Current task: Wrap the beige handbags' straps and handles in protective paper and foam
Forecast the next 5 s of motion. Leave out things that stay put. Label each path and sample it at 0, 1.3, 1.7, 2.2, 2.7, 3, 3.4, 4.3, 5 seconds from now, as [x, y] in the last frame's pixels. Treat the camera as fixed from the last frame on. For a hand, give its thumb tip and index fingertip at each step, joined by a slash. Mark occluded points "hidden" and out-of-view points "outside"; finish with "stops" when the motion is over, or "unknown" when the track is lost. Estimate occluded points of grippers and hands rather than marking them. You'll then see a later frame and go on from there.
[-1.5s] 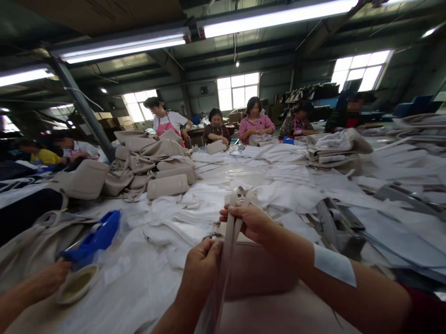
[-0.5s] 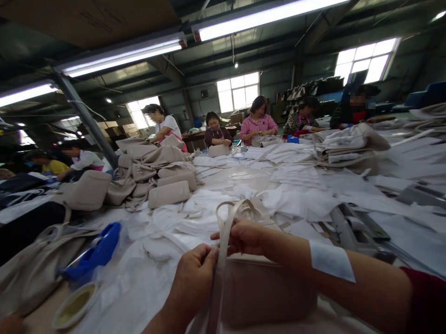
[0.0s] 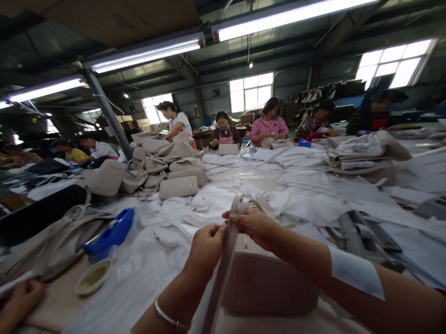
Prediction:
beige handbag: [268, 273] [269, 276] [274, 272] [272, 274] [272, 273] [272, 272] [277, 272] [276, 273] [269, 284]
translucent protective strap sleeve: [216, 283] [221, 291] [224, 283] [226, 291] [228, 294] [230, 289] [233, 285] [230, 287] [227, 300]
left hand: [230, 226]/[231, 235] [242, 218]/[241, 222] [246, 237]/[248, 251] [252, 223]/[253, 232] [252, 234]/[251, 246] [255, 223]/[255, 233] [255, 231]/[254, 237] [247, 243]/[250, 251] [249, 236]/[248, 248]
right hand: [228, 217]/[226, 216] [238, 216]/[237, 220] [241, 206]/[241, 207] [238, 214]/[237, 218] [241, 208]/[242, 208] [242, 208]/[243, 207] [245, 203]/[246, 202] [240, 206]/[242, 206] [235, 213]/[237, 211]

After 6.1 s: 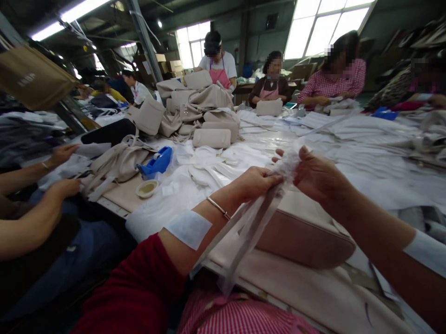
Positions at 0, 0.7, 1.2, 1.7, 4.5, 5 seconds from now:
beige handbag: [301, 228] [307, 236] [303, 232] [308, 231] [299, 216] [303, 215]
translucent protective strap sleeve: [254, 218] [258, 215] [273, 196] [280, 184] [230, 136] [253, 116]
left hand: [286, 178]/[282, 188] [296, 189]/[286, 201] [294, 182]/[292, 195] [288, 200]/[281, 211] [208, 113]/[202, 99] outside
right hand: [291, 151]/[285, 153] [290, 157]/[285, 158] [293, 156]/[290, 156] [292, 154]/[290, 155] [290, 153]/[290, 143] [280, 163]/[279, 162]

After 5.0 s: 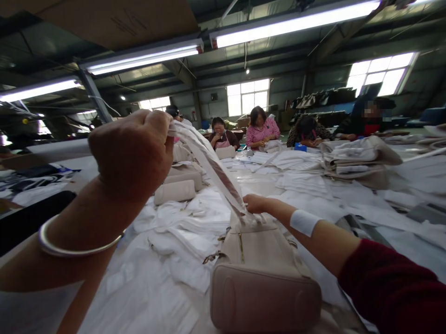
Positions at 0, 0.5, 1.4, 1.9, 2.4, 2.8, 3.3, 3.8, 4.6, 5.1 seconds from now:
beige handbag: [263, 273] [261, 268] [266, 311] outside [264, 298] [265, 304] [259, 314] [265, 325] [270, 333] [267, 325]
translucent protective strap sleeve: [213, 165] [214, 163] [220, 188] stops
small white foam sheet: hidden hidden hidden hidden [334, 262] [315, 260] [350, 265] [321, 275] [326, 291] [336, 292]
left hand: [175, 130]/[163, 122] [185, 141]/[179, 138] [216, 270]/[214, 276] [237, 321]/[230, 284] [299, 284]/[299, 291] [298, 277]/[286, 268] [305, 273]/[298, 270] [316, 277]/[313, 279] [299, 261]/[315, 272] [332, 281]/[337, 290]
right hand: [240, 209]/[240, 208] [250, 203]/[250, 203] [315, 299]/[299, 283] outside [297, 301]/[291, 328] [324, 279]/[316, 244] [367, 251]/[362, 250] [324, 270]/[307, 263] [326, 266]/[321, 271] [332, 274]/[329, 287]

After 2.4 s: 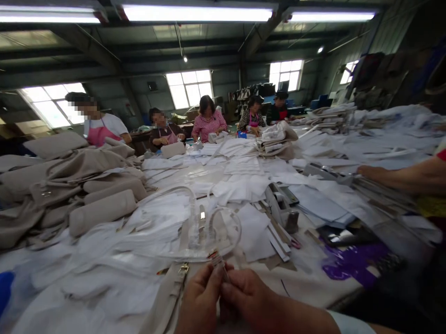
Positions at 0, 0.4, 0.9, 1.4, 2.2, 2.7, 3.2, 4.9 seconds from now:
beige handbag: [195, 297] [197, 303] [185, 320] [190, 329] outside [189, 328] [190, 321] [203, 270]
small white foam sheet: [252, 232] [250, 232] [264, 229] [234, 253] [238, 264] [243, 262] [246, 258] [240, 243]
left hand: [225, 265]/[231, 269] [224, 260]/[221, 253] [225, 256]/[227, 252] [234, 254]/[236, 255] [220, 247]/[237, 248] [244, 252]/[252, 255] [250, 260]/[255, 266] [242, 248]/[242, 265]
right hand: [222, 283]/[223, 308] [258, 244]/[251, 217] [271, 214]/[272, 213] [238, 246]/[230, 244] [240, 241]/[241, 245] [242, 247]/[244, 258] [246, 270]/[244, 261] [293, 204]/[291, 209]

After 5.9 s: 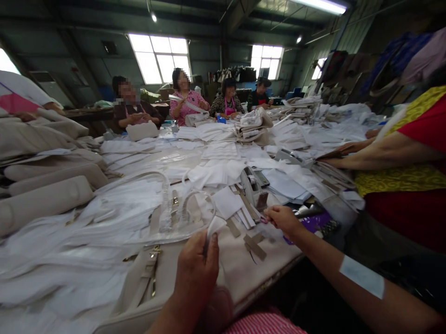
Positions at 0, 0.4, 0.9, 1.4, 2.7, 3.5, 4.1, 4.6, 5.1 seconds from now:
beige handbag: [167, 288] [167, 310] [164, 311] [164, 310] [155, 311] [157, 315] [158, 308] [157, 312] [166, 288]
small white foam sheet: [215, 228] [231, 236] [234, 236] [229, 233] [206, 246] [221, 237] [223, 234] [221, 231] [222, 228]
left hand: [216, 233]/[218, 240] [228, 243]/[228, 234] [228, 244]/[229, 228] [225, 238]/[226, 246] [209, 234]/[217, 240] [219, 252]/[227, 266] [220, 256]/[226, 268] [217, 252]/[222, 269] [211, 250]/[214, 264]
right hand: [262, 207]/[268, 215] [232, 230]/[240, 244] [234, 237]/[243, 253] [232, 238]/[230, 244] [212, 233]/[215, 234] [222, 217]/[228, 225] [215, 252]/[218, 251] [217, 245]/[218, 244] unknown

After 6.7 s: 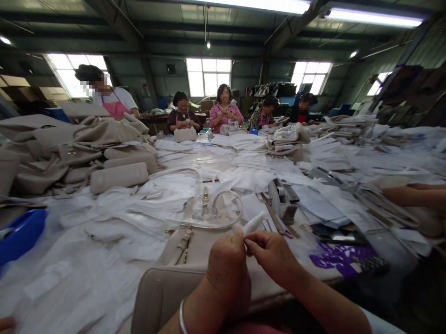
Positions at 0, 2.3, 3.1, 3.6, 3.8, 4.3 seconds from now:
beige handbag: [195, 271] [206, 262] [203, 265] [201, 268] [203, 267] [201, 283]
translucent protective strap sleeve: [181, 171] [181, 171] [159, 171] [174, 180] [174, 195] [174, 195]
small white foam sheet: [253, 224] [249, 238] [247, 230] [237, 235] [235, 237] [230, 229]
right hand: [245, 239]/[244, 248] [248, 241]/[244, 239] [248, 235]/[240, 232] [238, 237]/[235, 241] [241, 236]/[239, 230] [191, 259]/[201, 264]

